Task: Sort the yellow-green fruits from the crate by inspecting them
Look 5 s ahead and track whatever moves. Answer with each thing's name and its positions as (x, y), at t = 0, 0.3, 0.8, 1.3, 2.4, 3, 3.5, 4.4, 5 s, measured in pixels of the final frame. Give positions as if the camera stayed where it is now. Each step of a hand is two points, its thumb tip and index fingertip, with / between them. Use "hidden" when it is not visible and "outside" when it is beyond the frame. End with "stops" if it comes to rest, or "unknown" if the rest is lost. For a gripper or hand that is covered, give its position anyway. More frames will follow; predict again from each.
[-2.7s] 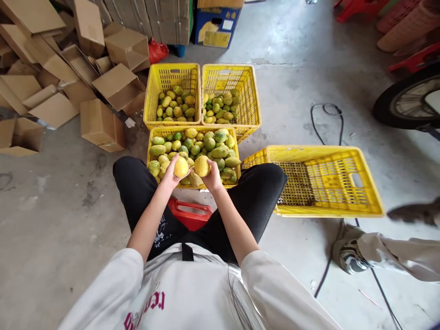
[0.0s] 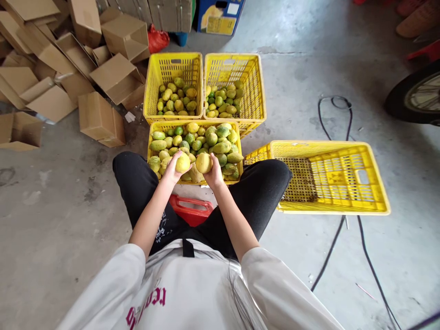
right hand: (207, 151)/(204, 155) (204, 152)/(204, 156) (209, 153)/(206, 154) (210, 155)/(202, 156) (211, 150)/(205, 151) (218, 152)/(210, 154) (213, 152)/(206, 153) (209, 150)/(203, 154) (204, 150)/(204, 155)

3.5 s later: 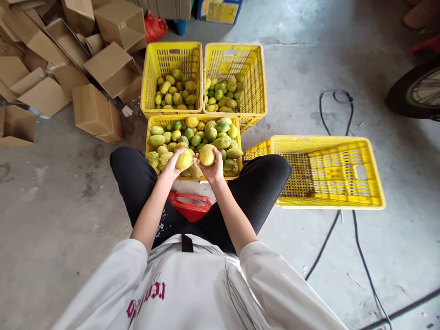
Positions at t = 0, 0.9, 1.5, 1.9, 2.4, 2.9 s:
left hand: (182, 147)/(183, 149) (179, 147)/(180, 148) (181, 145)/(182, 148) (176, 146)/(178, 145) (179, 145)/(177, 147) (177, 139)/(178, 146)
right hand: (213, 147)/(206, 148) (208, 145)/(202, 150) (203, 145)/(203, 150) (207, 149)/(204, 150) (203, 148)/(203, 150) (203, 145)/(203, 150)

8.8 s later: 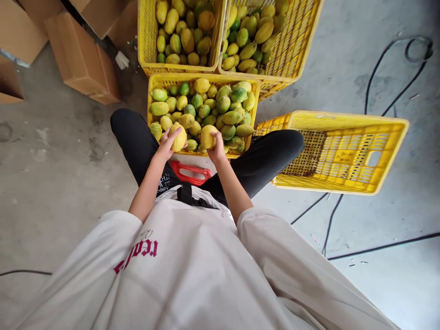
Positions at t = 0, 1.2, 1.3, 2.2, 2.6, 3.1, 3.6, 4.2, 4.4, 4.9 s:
left hand: (182, 126)/(178, 129) (171, 129)/(178, 132) (172, 129)/(179, 133) (180, 132)/(181, 135) (177, 130)/(182, 131) (179, 134)/(180, 135) (170, 131)/(183, 133) stops

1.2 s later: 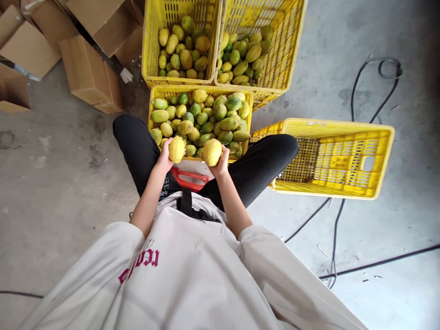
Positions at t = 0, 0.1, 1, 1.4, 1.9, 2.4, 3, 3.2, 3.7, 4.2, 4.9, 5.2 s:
left hand: (171, 134)/(178, 137) (172, 134)/(178, 139) (180, 137)/(180, 140) (177, 135)/(182, 137) (179, 139)/(180, 140) (171, 136)/(183, 138) (172, 134)/(182, 136) (171, 133)/(180, 136) (171, 135)/(182, 138) (178, 138)/(179, 140) (172, 133)/(181, 139) (176, 137)/(178, 140)

